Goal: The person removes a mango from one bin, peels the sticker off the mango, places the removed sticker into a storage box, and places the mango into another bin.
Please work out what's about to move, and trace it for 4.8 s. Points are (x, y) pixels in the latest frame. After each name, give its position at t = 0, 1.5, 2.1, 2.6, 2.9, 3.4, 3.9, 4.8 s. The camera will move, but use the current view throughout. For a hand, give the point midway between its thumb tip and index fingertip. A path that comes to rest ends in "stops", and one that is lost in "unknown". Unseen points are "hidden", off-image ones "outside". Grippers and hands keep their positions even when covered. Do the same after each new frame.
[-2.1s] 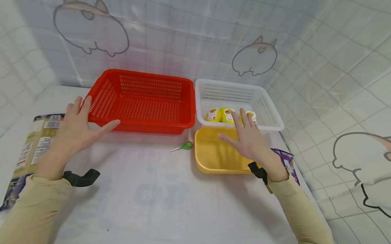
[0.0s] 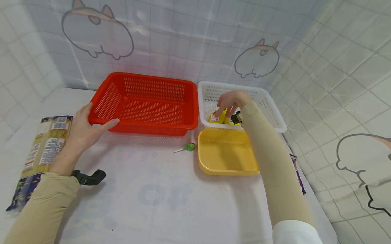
yellow mango: (216, 119) (212, 117) (212, 113) (212, 112) (212, 111) (214, 110) (215, 109) (217, 115)
white fruit sticker: (215, 117) (210, 115) (210, 110) (212, 108) (213, 107) (215, 104) (217, 104) (220, 111)
right hand: (211, 112) (203, 118) (204, 113) (205, 110) (206, 109) (208, 106) (210, 105) (213, 113)

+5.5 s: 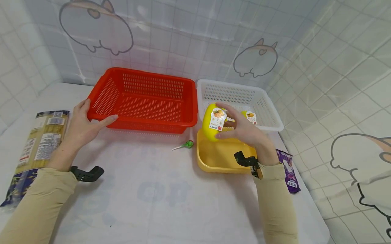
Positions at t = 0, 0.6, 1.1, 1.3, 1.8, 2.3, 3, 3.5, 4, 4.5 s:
yellow mango: (213, 123) (207, 130) (192, 138) (187, 141) (171, 154) (165, 163) (162, 168) stops
white fruit sticker: (218, 119) (212, 127) (196, 135) (191, 138) (174, 152) (166, 160) (163, 165) (165, 163) stops
right hand: (209, 120) (204, 127) (188, 136) (183, 141) (167, 154) (159, 163) (155, 168) (158, 165) stops

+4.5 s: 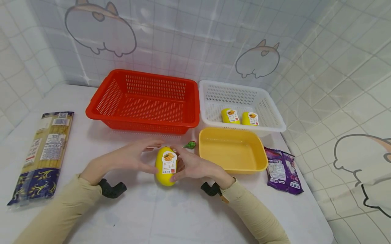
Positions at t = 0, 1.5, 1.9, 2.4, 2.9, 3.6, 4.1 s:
left hand: (156, 159) (163, 165) stops
right hand: (161, 165) (168, 156) stops

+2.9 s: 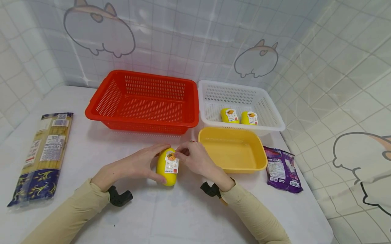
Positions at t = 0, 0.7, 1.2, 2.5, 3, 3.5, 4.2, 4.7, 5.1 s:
white fruit sticker: (172, 163) (171, 162) (171, 162) (184, 147) (188, 144) (189, 143) (197, 139) (200, 139) (204, 140)
right hand: (168, 156) (168, 155) (167, 155) (183, 141) (185, 141) (187, 143) (194, 141) (196, 141) (199, 141)

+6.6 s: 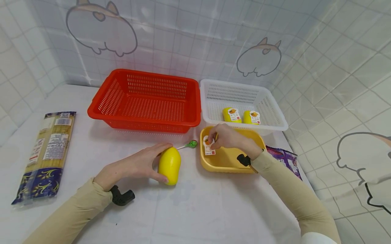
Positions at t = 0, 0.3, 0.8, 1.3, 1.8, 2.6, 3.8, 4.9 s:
right hand: (205, 148) (204, 148) (204, 149) (204, 150) (203, 150) (206, 150) (213, 150) (207, 151)

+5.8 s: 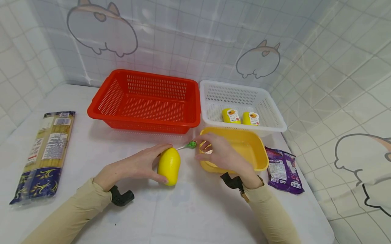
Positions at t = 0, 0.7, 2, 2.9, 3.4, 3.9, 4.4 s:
left hand: (165, 164) (165, 164) (165, 164) (152, 148) (140, 135) (116, 115) (88, 102)
right hand: (188, 152) (169, 155) (163, 159) (164, 160) stops

